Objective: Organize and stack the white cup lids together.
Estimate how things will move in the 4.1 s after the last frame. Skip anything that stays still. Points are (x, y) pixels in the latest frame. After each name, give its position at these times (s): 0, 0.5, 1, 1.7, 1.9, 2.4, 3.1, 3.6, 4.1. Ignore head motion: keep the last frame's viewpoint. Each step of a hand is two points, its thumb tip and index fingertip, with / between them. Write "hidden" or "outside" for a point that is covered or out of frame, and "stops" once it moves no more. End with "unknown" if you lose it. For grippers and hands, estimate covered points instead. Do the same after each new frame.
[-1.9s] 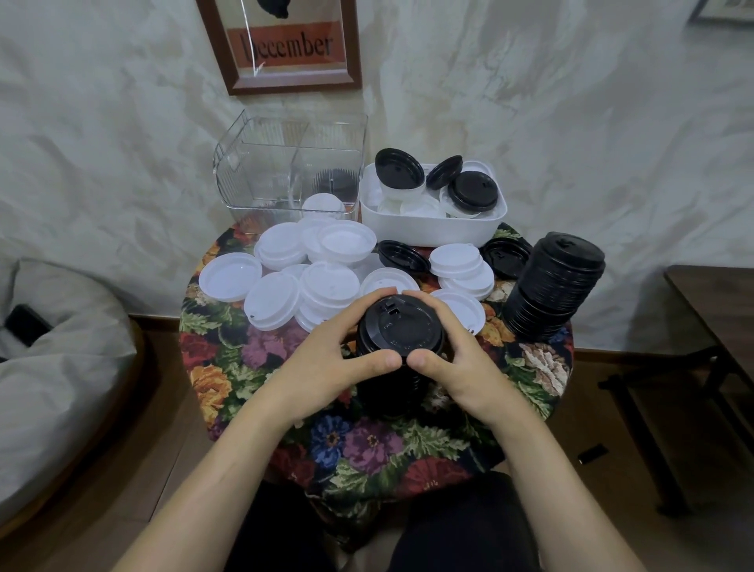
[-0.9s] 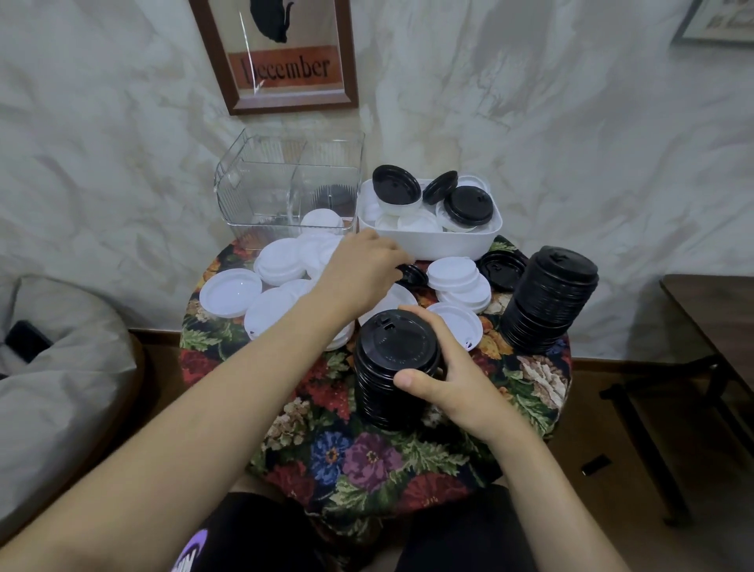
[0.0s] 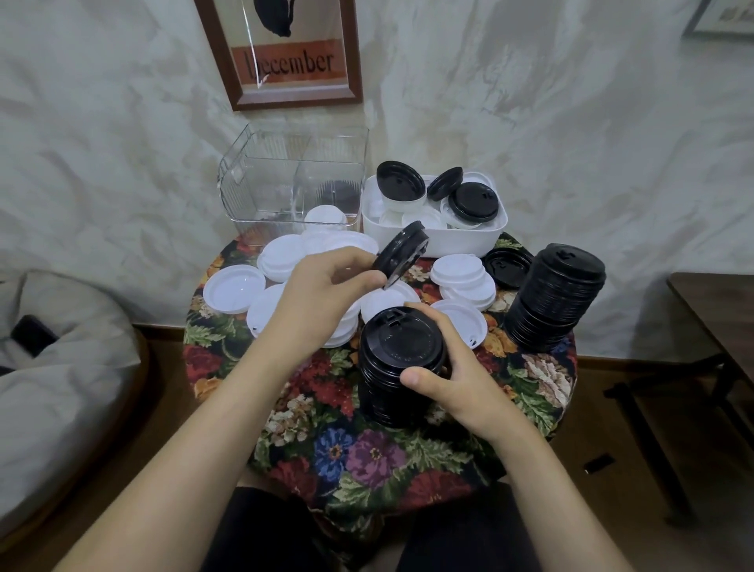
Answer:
black cup lid: (401, 252) (372, 269) (373, 314) (405, 330) (403, 334) (404, 337) (404, 344) (402, 338) (402, 335)
small pile of white cup lids: (463, 280) (463, 280) (463, 280) (463, 280) (463, 280) (463, 280) (463, 280) (464, 274) (440, 269)
left hand: (379, 277)/(387, 276) (346, 276)/(358, 272) (351, 292)/(367, 275) (397, 320)/(401, 293) (395, 324)/(400, 297) (416, 358)/(406, 299) (416, 381)/(404, 308) (416, 374)/(400, 303) (415, 375)/(398, 302)
right hand: (391, 370)/(402, 307) (393, 366)/(403, 306) (393, 367)/(402, 304) (393, 379)/(404, 307) (400, 387)/(421, 286) (402, 368)/(411, 302) (407, 379)/(412, 309) (438, 277)/(428, 264) (443, 263)/(437, 249)

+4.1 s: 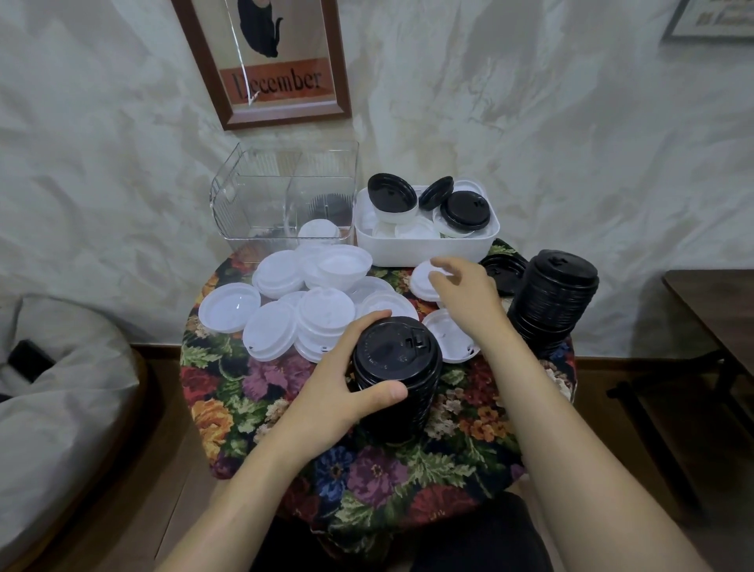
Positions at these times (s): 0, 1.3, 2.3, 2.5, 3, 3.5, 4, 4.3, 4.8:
black cup lid: (503, 274) (500, 269) (428, 265) (422, 263) (389, 332) (394, 346) stops
small pile of white cup lids: (434, 281) (426, 295) stops
left hand: (412, 390)/(393, 316) (410, 388)/(391, 316) (411, 387)/(391, 315) (410, 388)/(389, 314) (410, 386)/(394, 317) (404, 387)/(372, 290) (411, 374)/(390, 304) (415, 400)/(388, 308) (415, 410)/(384, 312)
right hand: (437, 273)/(430, 259) (458, 276)/(458, 271) (424, 280)/(419, 258) (436, 262)/(428, 250) (410, 314)/(398, 297) (415, 334)/(400, 315) (405, 340)/(398, 317) (397, 373)/(397, 318) (392, 385)/(394, 309)

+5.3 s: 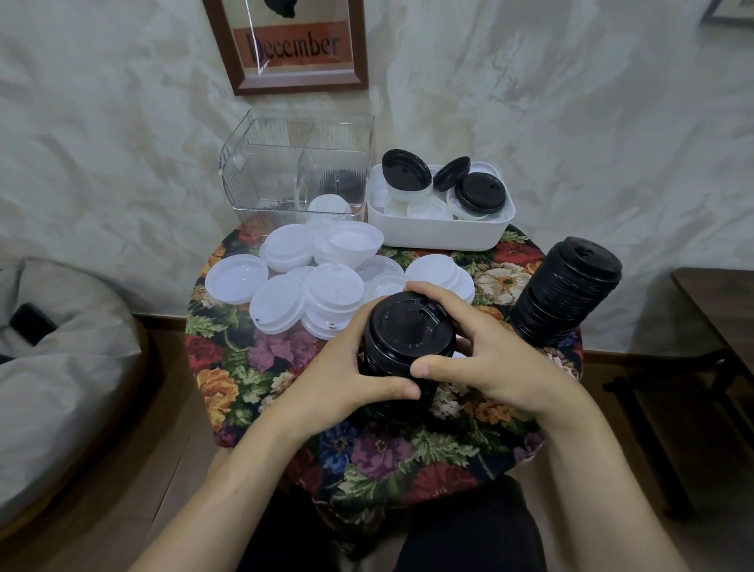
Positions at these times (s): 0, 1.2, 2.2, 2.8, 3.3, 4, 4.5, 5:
stack of black cup lids: (405, 357) (414, 354) (437, 341) (437, 341) (438, 350) (435, 346) stops
black cup lid: (410, 327) (419, 324) (441, 317) (440, 316) hidden hidden hidden hidden
black cup lid: (406, 170) (406, 170) (410, 168) (438, 192) (449, 306) (449, 313) stops
left hand: (417, 392)/(406, 305) (389, 329)/(395, 292) (374, 191)/(390, 189) (412, 196)/(412, 196) (425, 289)/(424, 270) (447, 332)/(445, 283) (447, 346)/(438, 279) (443, 224)/(451, 207)
right hand: (411, 368)/(406, 288) (422, 354)/(435, 291) (430, 355)/(450, 289) (435, 353)/(449, 289) (443, 347)/(448, 286) (445, 346)/(453, 283) (448, 346)/(454, 274) (438, 350)/(446, 283)

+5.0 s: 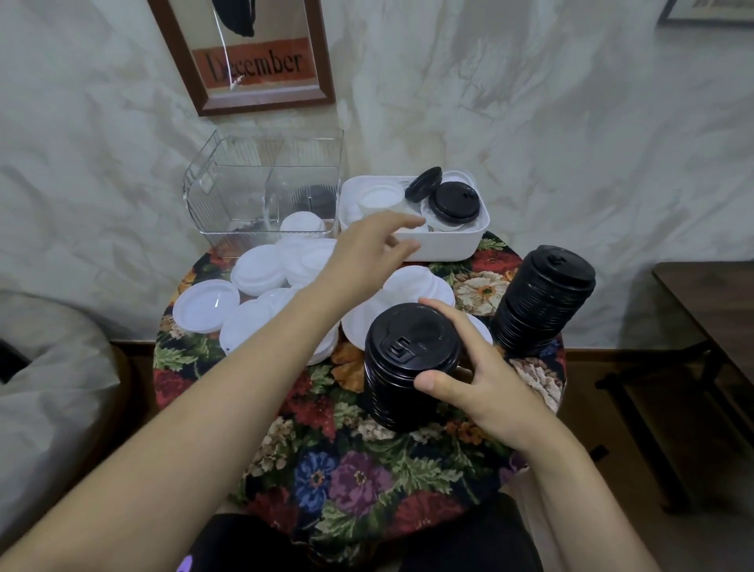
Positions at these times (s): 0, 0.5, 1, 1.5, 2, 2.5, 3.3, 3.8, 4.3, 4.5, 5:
stack of black cup lids: (409, 368) (412, 359) (413, 356) (413, 358) (410, 369) (413, 364) (411, 365) (401, 345) stops
black cup lid: (412, 340) (420, 323) (423, 319) (422, 323) hidden hidden hidden hidden hidden hidden hidden
black cup lid: (454, 202) (454, 202) (453, 202) (454, 190) (400, 313) (419, 327) (415, 335) (403, 315) stops
black cup lid: (423, 184) (423, 184) (423, 184) (423, 184) (423, 184) (423, 184) (423, 184) (423, 184) (423, 184) (422, 172) (499, 184)
left hand: (414, 239)/(421, 221) (451, 216)/(449, 189) (455, 212)/(444, 189) (458, 199)/(443, 180) (383, 353)/(386, 305) (411, 370)/(405, 319) (417, 376)/(395, 298) (405, 346)/(391, 278) (402, 200)/(406, 186) (422, 191)/(425, 176) (490, 180)/(497, 148)
right hand: (410, 375)/(416, 302) (407, 380)/(421, 300) (409, 380)/(421, 299) (408, 381)/(419, 302) (410, 380)/(417, 302) (435, 362)/(424, 291) (417, 373)/(422, 301) (400, 343)/(411, 283) (396, 351)/(408, 288) (394, 356)/(410, 291) (395, 358)/(413, 291)

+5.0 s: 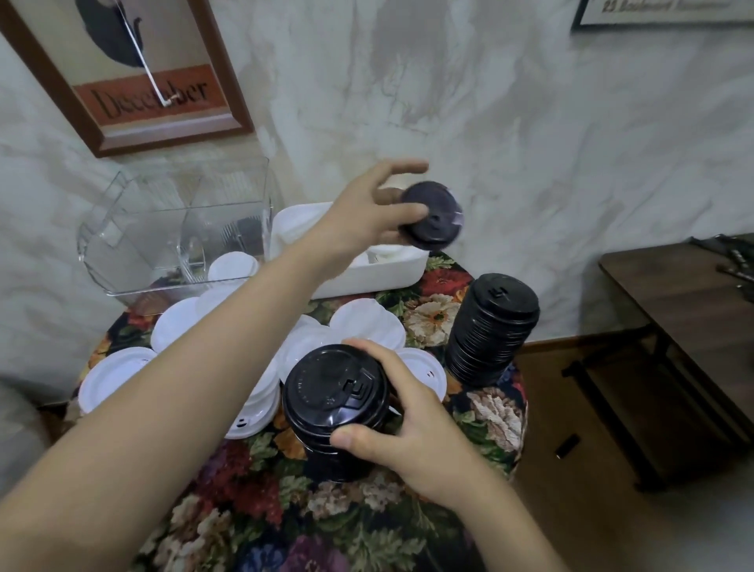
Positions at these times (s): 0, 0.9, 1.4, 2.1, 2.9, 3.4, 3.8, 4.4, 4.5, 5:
black cup lid: (429, 216) (507, 292) (503, 290) (504, 295) (511, 296) stops
left hand: (419, 213)/(423, 177) (494, 277)/(500, 261) (488, 291)/(500, 259) (490, 301)/(500, 268) (495, 294)/(510, 263) (484, 287)/(497, 254) (358, 291)/(373, 268) (319, 415)/(319, 353) (321, 415)/(319, 354) (325, 421)/(317, 347)
right hand: (332, 436)/(347, 350) (329, 432)/(349, 345) (329, 432)/(349, 344) (333, 432)/(349, 346) (331, 431)/(350, 343) (334, 431)/(350, 346) (330, 433)/(346, 345) (340, 423)/(345, 342) (342, 418)/(346, 342) (340, 427)/(350, 346)

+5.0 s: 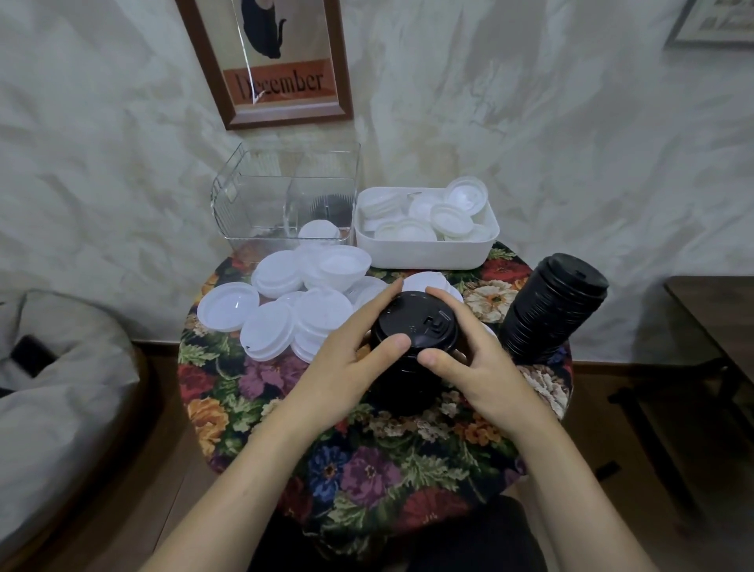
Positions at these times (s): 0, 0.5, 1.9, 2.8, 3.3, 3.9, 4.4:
stack of black cup lids: (412, 354) (412, 356) (413, 352) (523, 394) (540, 385) stops
black cup lid: (416, 322) (416, 327) (416, 322) (540, 363) (561, 356) stops
left hand: (409, 336)/(405, 283) (409, 341)/(408, 292) (397, 389)/(388, 329) (495, 424)/(487, 368) (498, 420)/(496, 361) (448, 440)/(451, 397) (361, 449)/(347, 404)
right hand: (414, 352)/(426, 295) (415, 354)/(427, 296) (447, 385)/(442, 361) (530, 442)/(545, 390) (547, 430)/(563, 385) (544, 466)/(551, 427) (410, 487)/(399, 427)

